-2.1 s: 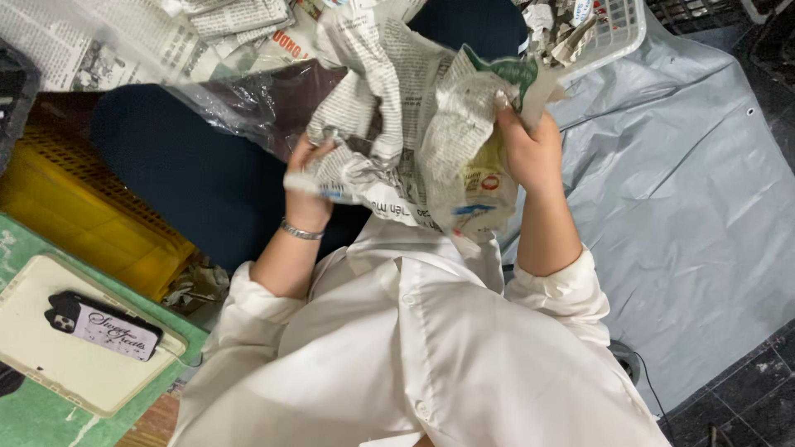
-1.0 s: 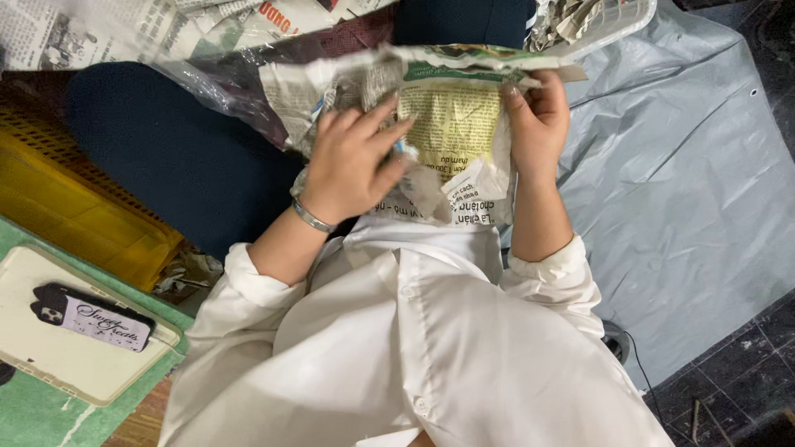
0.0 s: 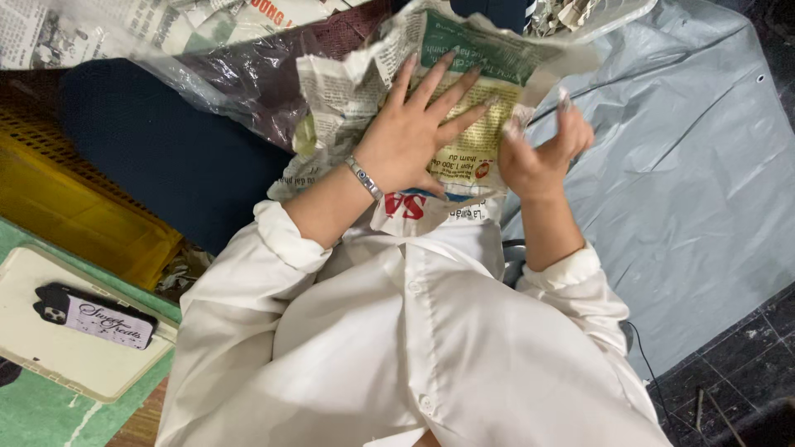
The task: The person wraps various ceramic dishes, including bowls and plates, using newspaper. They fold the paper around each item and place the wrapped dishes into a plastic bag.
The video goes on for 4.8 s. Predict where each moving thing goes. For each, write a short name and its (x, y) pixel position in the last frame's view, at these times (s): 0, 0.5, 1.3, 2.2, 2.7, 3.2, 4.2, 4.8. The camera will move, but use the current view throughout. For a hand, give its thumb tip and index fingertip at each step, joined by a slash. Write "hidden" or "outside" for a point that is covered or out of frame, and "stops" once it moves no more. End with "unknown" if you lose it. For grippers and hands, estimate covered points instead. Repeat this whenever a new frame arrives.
newspaper sheet with green and yellow print: (435, 118) (444, 117) (419, 127) (428, 122) (426, 125) (428, 124) (447, 118) (455, 134)
torn newspaper strip: hidden hidden (276, 79) (164, 148) (120, 119) hidden hidden hidden
left hand: (442, 195)/(491, 97) (422, 174)/(464, 82) (338, 128)/(307, 67) (123, 151)/(120, 150) (145, 144)/(81, 144) (301, 131)/(293, 131) (339, 110)/(372, 108) (381, 154)/(413, 146)
right hand: (519, 118)/(513, 120) (491, 159)/(474, 138) (485, 157)/(474, 139) (493, 138)/(508, 114) (489, 143)/(493, 133) (489, 141)/(498, 124) (502, 146)/(498, 128) (510, 165)/(504, 137)

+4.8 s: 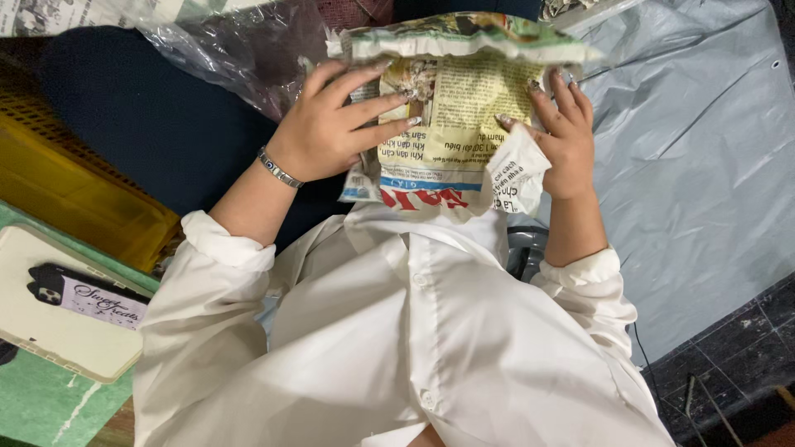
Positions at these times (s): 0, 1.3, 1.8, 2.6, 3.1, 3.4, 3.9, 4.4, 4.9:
newspaper sheet with green and yellow print: (453, 114) (446, 107) (447, 115) (444, 103) (433, 107) (439, 103) (438, 95) (433, 83) (464, 84)
left hand: (374, 135)/(409, 126) (376, 112)/(382, 95) (372, 176)/(371, 161) (367, 108)/(368, 100) (306, 74)/(289, 66) (456, 185)/(470, 157) (479, 157)/(475, 80) (473, 129)/(475, 61) (420, 88)/(400, 25)
right hand: (510, 149)/(505, 119) (521, 132)/(518, 118) (522, 145)/(524, 126) (515, 107)/(519, 94) (514, 108)/(518, 98) (515, 116)/(518, 104) (522, 106)/(514, 107) (470, 158)/(498, 87) (492, 130)/(551, 83)

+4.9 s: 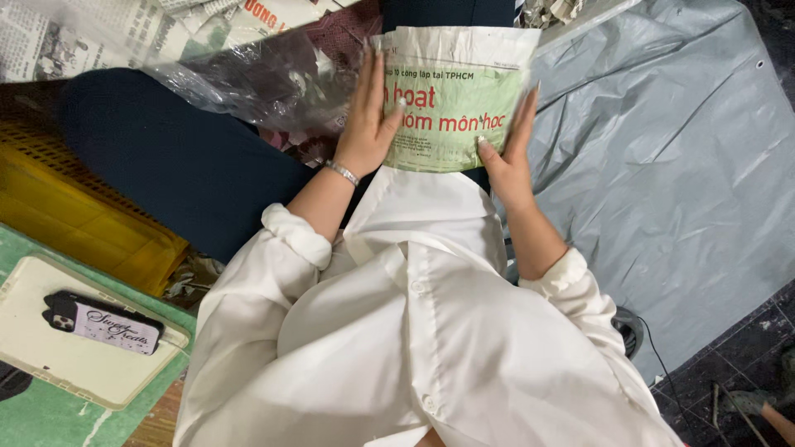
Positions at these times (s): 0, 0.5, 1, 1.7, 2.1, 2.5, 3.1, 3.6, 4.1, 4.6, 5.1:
newspaper sheet with green and yellow print: (450, 99) (450, 76) (457, 146) (475, 110) (460, 97) (453, 89) (454, 82) (453, 84) (470, 73) (448, 108) (455, 101)
left hand: (407, 105)/(385, 50) (450, 175)/(469, 127) (422, 170)/(462, 167) (432, 146)/(423, 137) (408, 104)/(420, 96) (417, 102)/(417, 62) (444, 125)/(436, 52) (435, 167)/(429, 59) (456, 152)/(396, 67) (399, 128)/(380, 87) (432, 146)/(419, 142)
right hand: (480, 141)/(532, 94) (511, 174)/(532, 159) (521, 152)/(519, 148) (490, 146)/(499, 121) (490, 113)/(490, 97) (482, 89)/(514, 63) (437, 128)/(447, 81) (466, 113)/(472, 64) (489, 143)/(511, 107) (497, 136)/(492, 125) (489, 133)/(487, 122)

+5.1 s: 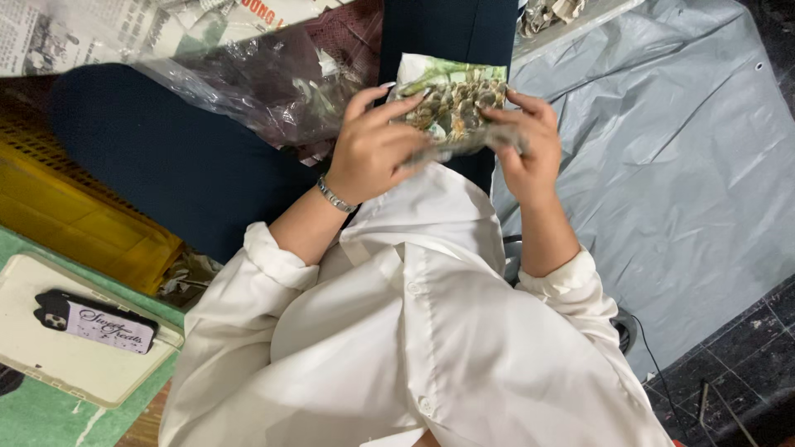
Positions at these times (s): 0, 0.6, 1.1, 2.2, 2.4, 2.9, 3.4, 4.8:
newspaper sheet with green and yellow print: (453, 104) (458, 84) (453, 87) outside outside (210, 7) outside outside
left hand: (432, 149)/(418, 145) (433, 73)/(395, 33) (423, 111)/(386, 50) outside outside outside outside outside
right hand: (488, 136)/(486, 125) (493, 81)/(503, 100) (492, 94)/(494, 117) outside outside outside (232, 44)/(185, 4) outside

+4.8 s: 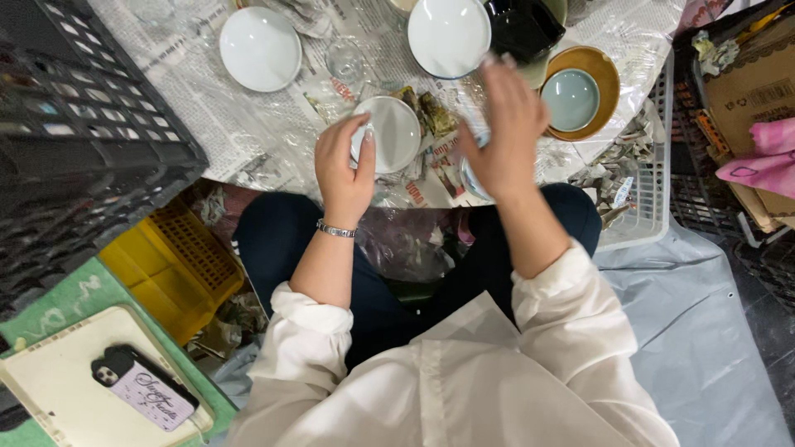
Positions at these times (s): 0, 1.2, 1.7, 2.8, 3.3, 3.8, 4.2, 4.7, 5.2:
newspaper-wrapped item with blue lettering: hidden (568, 109) (371, 177) (400, 187) (409, 191) (384, 178) (377, 173) (394, 180) (408, 192)
left hand: (368, 136)/(364, 117) (372, 170)/(362, 128) (324, 170)/(354, 135) (365, 195)/(384, 134) (384, 198)/(390, 137) (335, 172)/(358, 122) (327, 166)/(348, 121) (360, 190)/(362, 126) (390, 202)/(384, 141)
right hand: (469, 123)/(495, 67) (559, 142)/(580, 134) (429, 204)/(432, 159) (414, 196)/(412, 166) (407, 203)/(419, 154) (456, 196)/(458, 192) (440, 212)/(446, 206) (424, 194)/(427, 170) (415, 195)/(428, 150)

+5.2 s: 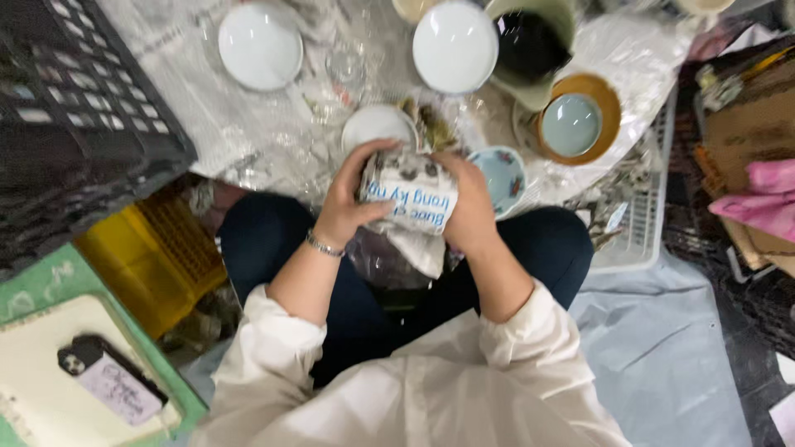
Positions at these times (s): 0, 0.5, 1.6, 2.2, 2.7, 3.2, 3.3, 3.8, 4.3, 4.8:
newspaper-wrapped item with blue lettering: (409, 196) (387, 180) (412, 176) (412, 177) (416, 175) (433, 165) (434, 169) (395, 168) (403, 162) (400, 162)
left hand: (392, 205)/(390, 143) (338, 166)/(364, 126) (400, 182)/(374, 143) (399, 186)/(380, 146) (404, 184)/(382, 144) (413, 215)/(377, 134) (413, 216)/(378, 130) (358, 173)/(364, 143) (383, 194)/(367, 142) (369, 189)/(352, 141)
right hand: (415, 200)/(433, 155) (440, 183)/(440, 181) (401, 216)/(402, 180) (400, 214)/(406, 178) (406, 212)/(413, 176) (457, 193)/(461, 162) (467, 189)/(467, 157) (411, 213)/(408, 187) (423, 194)/(424, 169) (419, 201)/(439, 177)

